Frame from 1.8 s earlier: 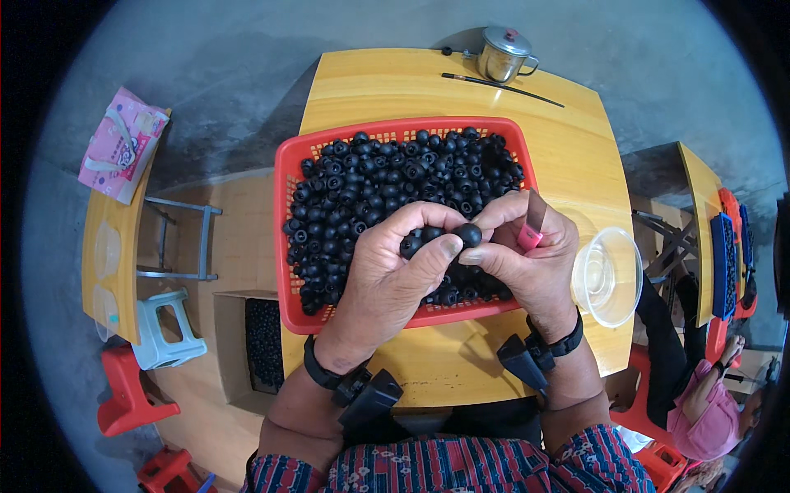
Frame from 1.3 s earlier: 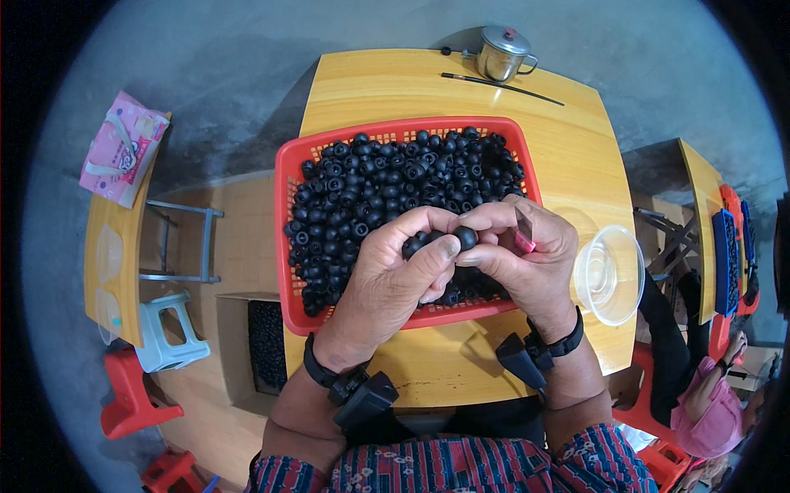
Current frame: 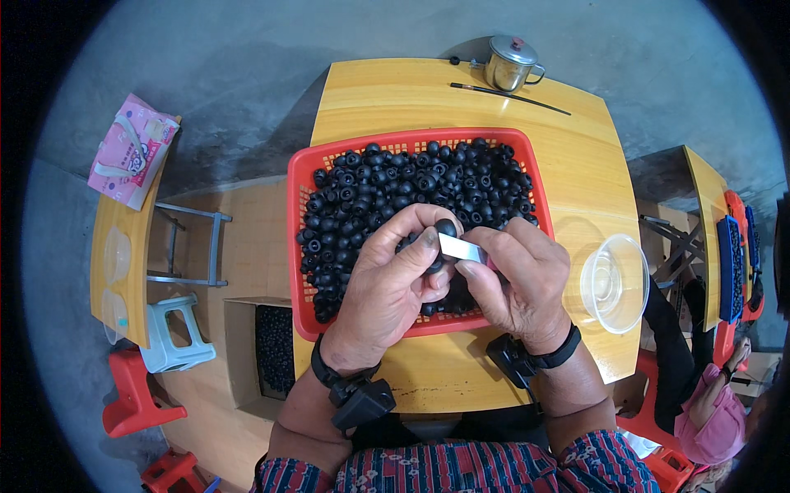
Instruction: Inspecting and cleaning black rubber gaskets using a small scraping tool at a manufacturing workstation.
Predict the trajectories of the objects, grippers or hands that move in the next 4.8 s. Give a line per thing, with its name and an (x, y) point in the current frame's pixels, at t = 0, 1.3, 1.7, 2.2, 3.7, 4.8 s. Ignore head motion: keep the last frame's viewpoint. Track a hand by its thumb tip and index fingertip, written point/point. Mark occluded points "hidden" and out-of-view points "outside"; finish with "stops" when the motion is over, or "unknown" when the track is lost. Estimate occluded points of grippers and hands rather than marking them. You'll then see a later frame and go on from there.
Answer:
pink-handled scraping knife: (475, 253) (516, 262) (499, 291) (499, 277) hidden hidden
black rubber gasket: (446, 229) (471, 244) (459, 247) (454, 232) hidden hidden
left hand: (433, 225)/(450, 225) (458, 242)/(472, 237) (448, 243)/(459, 238) (446, 231)/(457, 226) unknown
right hand: (466, 264)/(473, 241) (485, 263)/(472, 223) (479, 274)/(468, 241) (465, 281)/(472, 245) unknown

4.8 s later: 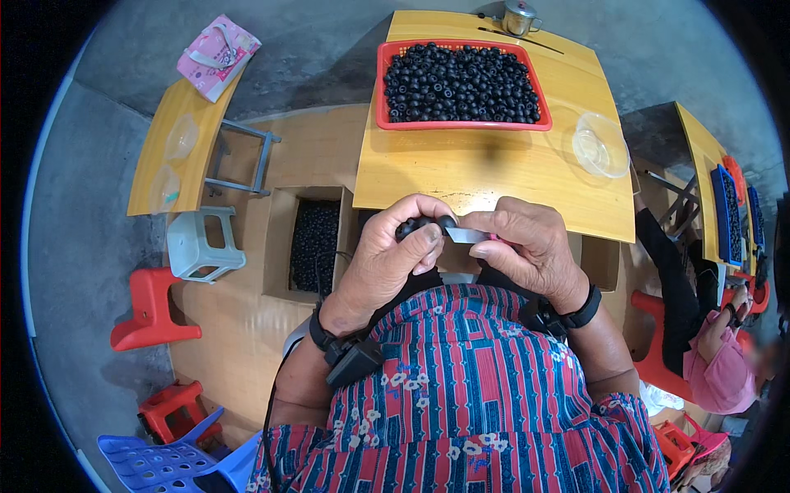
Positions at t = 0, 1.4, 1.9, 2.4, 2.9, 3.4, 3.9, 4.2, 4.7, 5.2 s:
pink-handled scraping knife: (479, 237) (439, 214) (428, 222) (424, 219) (431, 220) (442, 195) (428, 222) (433, 223) (453, 219) (453, 219)
handful of black rubber gaskets: (413, 228) (386, 218) (381, 217) (380, 217) (387, 218) (386, 225) (383, 221) (385, 220) (394, 221) (398, 223)
black rubber gasket: (446, 224) (409, 212) (400, 207) (405, 208) (412, 211) (412, 220) (408, 215) (410, 214) (420, 215) (424, 220)
left hand: (439, 227)/(449, 222) (399, 213)/(409, 210) (393, 207)/(401, 206) (397, 210)/(409, 206) (405, 213)/(417, 208) (408, 222)/(416, 219) (399, 216)/(411, 213) (403, 216)/(412, 214) (411, 215)/(419, 216) (414, 216)/(423, 218)
right hand: (475, 251)/(464, 222) (417, 226)/(412, 197) (414, 224)/(404, 203) (423, 229)/(420, 211) (429, 232)/(426, 207) (442, 212)/(441, 201) (429, 232)/(424, 216) (432, 234)/(427, 215) (428, 232)/(424, 203) (425, 231)/(422, 208)

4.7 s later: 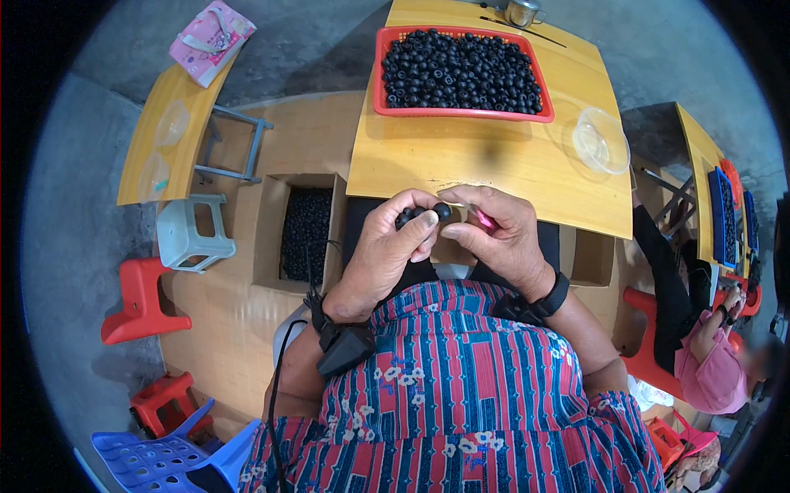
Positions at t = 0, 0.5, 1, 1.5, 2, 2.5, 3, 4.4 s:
pink-handled scraping knife: (481, 217) (480, 216) (451, 220) (453, 224) (469, 219) (452, 220) (437, 210) (454, 216)
handful of black rubber gaskets: (410, 217) (414, 219) (398, 217) (399, 221) (398, 226) (392, 219) (374, 214) (398, 230)
black rubber gasket: (442, 211) (445, 216) (426, 207) (427, 211) (428, 219) (418, 204) (398, 197) (421, 220)
left hand: (431, 211)/(439, 211) (434, 212)/(442, 213) (415, 209)/(427, 205) (416, 215)/(428, 209) (419, 220)/(429, 217) (406, 205)/(413, 206) (386, 197)/(394, 198) (411, 221)/(420, 217)
right hand: (451, 231)/(447, 196) (447, 229)/(443, 201) (454, 230)/(449, 219) (452, 235)/(454, 222) (444, 230)/(439, 206) (427, 222)/(424, 197) (409, 209)/(407, 192) (430, 233)/(417, 211)

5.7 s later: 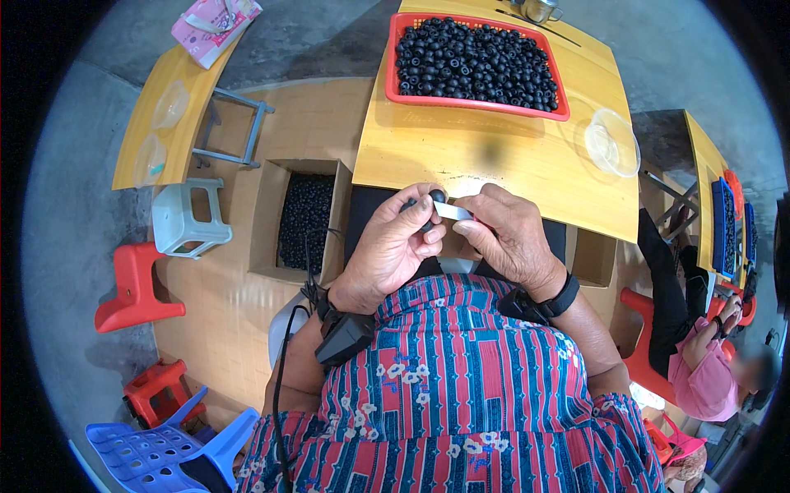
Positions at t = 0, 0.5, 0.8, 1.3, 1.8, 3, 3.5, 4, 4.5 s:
pink-handled scraping knife: (460, 213) (467, 210) (472, 206) (476, 203) (500, 184) (510, 186) (480, 214) (484, 201) (478, 209)
handful of black rubber gaskets: (417, 214) (421, 211) (425, 207) (431, 208) (444, 217) (454, 224) (441, 217) (440, 219) (435, 214)
black rubber gasket: (437, 197) (442, 195) (446, 191) (453, 189) (455, 191) (472, 205) (461, 199) stops
left hand: (418, 201)/(438, 191) (424, 198)/(444, 189) (427, 190)/(443, 189) (436, 189)/(449, 188) (442, 192)/(456, 195) (459, 207)/(472, 204) (445, 212)/(457, 193) (444, 204)/(457, 193) (450, 200)/(457, 198)
right hand: (460, 230)/(459, 208) (466, 225)/(463, 202) (471, 220)/(466, 197) (477, 218)/(476, 200) (494, 198)/(488, 181) (500, 202)/(492, 203) (479, 226)/(481, 210) (483, 213)/(488, 203) (478, 220)/(483, 209)

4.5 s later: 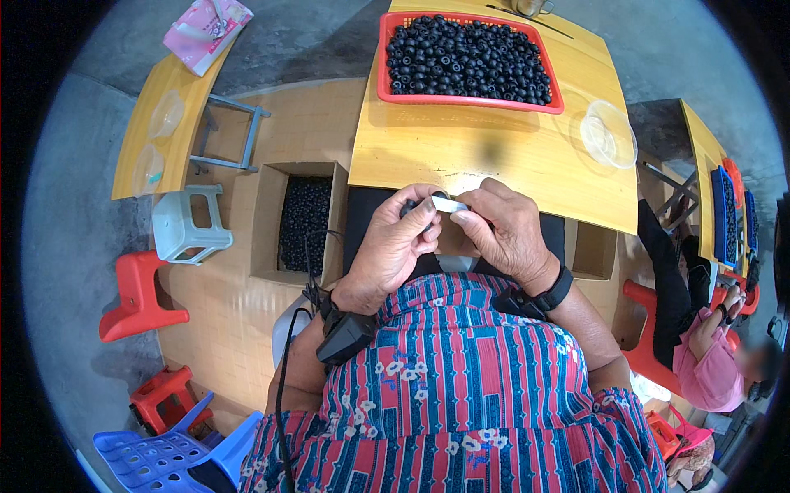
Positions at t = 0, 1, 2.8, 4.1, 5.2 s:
pink-handled scraping knife: (457, 206) (454, 216) (503, 87) (552, 143) (527, 189)
red basket of black gaskets: (469, 63) (469, 63) (481, 54) (495, 98) (478, 115)
left hand: (428, 198)/(437, 196) (420, 201)/(435, 194) (337, 154)/(339, 139) (522, 98)/(522, 79) (488, 193)/(481, 183)
right hand: (457, 217)/(462, 206) (442, 221)/(441, 197) (518, 98)/(512, 84) (560, 146)/(553, 128) (495, 196)/(491, 179)

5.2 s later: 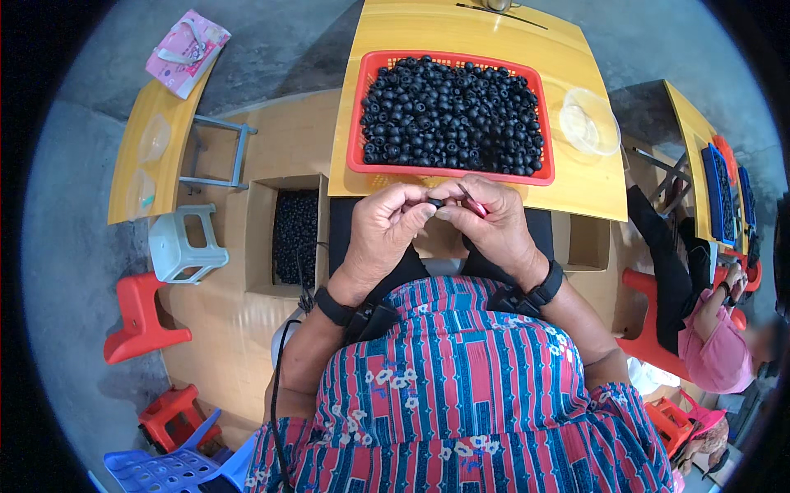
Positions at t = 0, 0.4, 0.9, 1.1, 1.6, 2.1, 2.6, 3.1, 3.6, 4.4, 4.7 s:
pink-handled scraping knife: (474, 203) (481, 199) (473, 210) (474, 199) (439, 216) (424, 222) (413, 228) (407, 229) (422, 207) (419, 227) (430, 205)
black rubber gasket: (436, 202) (439, 203) (432, 196) (430, 201) (413, 204) (402, 211) (393, 219) (389, 221) (390, 223) (399, 219) (401, 220)
left hand: (432, 212)/(427, 201) (439, 215)/(439, 193) (432, 204)/(441, 183) (429, 205)/(433, 184) (408, 209)/(413, 193) (395, 216)/(402, 203) (383, 225)/(391, 212) (376, 226)/(386, 214) (383, 227)/(390, 216) (388, 224)/(396, 213) (392, 224)/(399, 215)
right hand: (439, 214)/(434, 197) (447, 209)/(447, 199) (446, 213)/(443, 206) (464, 209)/(452, 207) (440, 228)/(439, 215) (423, 235)/(427, 219) (415, 239)/(417, 223) (408, 242)/(411, 225) (428, 220)/(425, 211) (417, 240)/(425, 226) (430, 221)/(437, 214)

